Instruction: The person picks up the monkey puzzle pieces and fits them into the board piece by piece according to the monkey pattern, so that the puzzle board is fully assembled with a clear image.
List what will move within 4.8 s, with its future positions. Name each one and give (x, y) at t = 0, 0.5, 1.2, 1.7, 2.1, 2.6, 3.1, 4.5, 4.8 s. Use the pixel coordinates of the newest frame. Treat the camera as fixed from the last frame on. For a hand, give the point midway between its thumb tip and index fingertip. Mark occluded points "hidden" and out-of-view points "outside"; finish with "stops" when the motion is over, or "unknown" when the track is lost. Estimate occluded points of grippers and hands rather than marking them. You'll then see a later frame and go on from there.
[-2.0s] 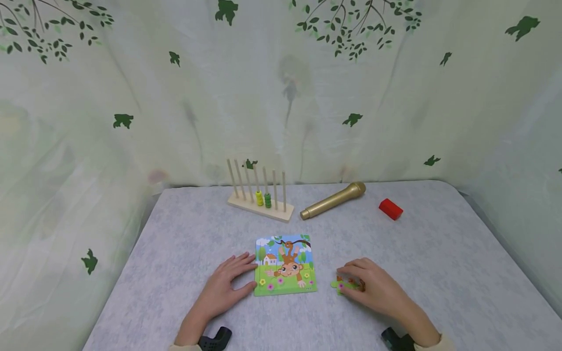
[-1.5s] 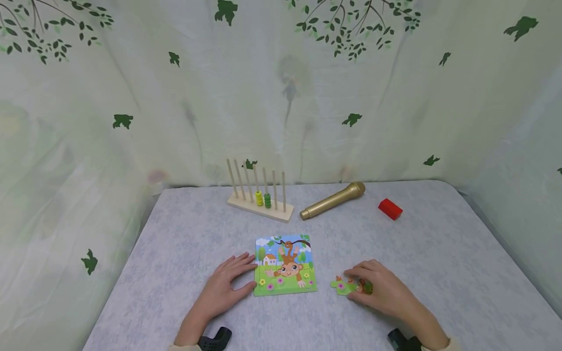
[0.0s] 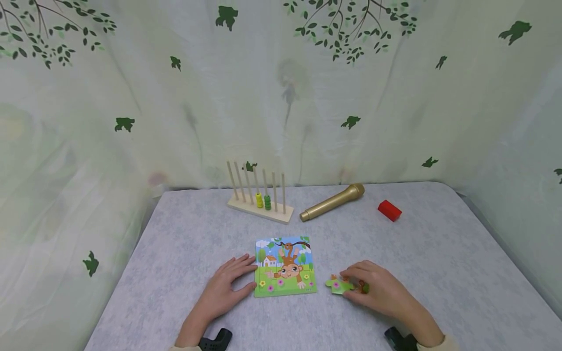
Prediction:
green puzzle piece with pink flower: (340, 286) (331, 283) (319, 279) (310, 281) (305, 282) (297, 283) (288, 286) stops
right hand: (334, 286) (326, 285) (313, 281) (304, 281) (299, 282) (291, 284) (283, 285) (278, 285) (278, 286)

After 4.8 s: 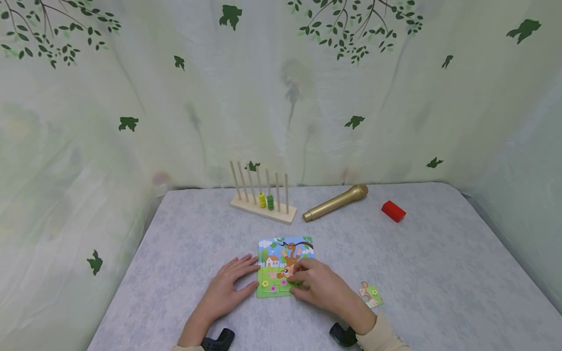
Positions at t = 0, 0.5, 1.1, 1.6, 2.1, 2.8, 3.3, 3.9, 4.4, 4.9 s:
right hand: (281, 287) (282, 286) (282, 285) (283, 285) (289, 284) (310, 285) (323, 285) (340, 290) (355, 297) (355, 294)

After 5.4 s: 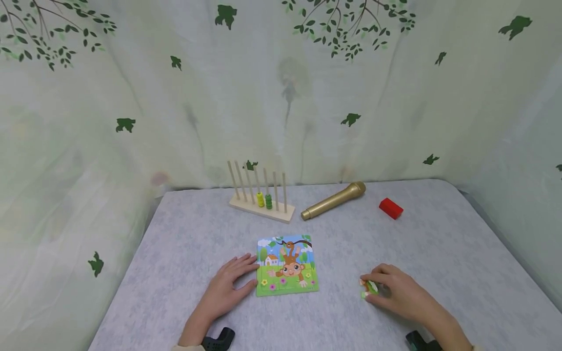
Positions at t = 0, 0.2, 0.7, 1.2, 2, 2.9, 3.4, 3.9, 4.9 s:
puzzle piece with monkey paw and yellow flower: (369, 288) (367, 287) (368, 286) (364, 283) (352, 279) (335, 277) (329, 278) (322, 278) (308, 280)
right hand: (354, 291) (355, 290) (357, 290) (352, 287) (340, 281) (324, 279) (319, 280) (312, 281) (298, 283)

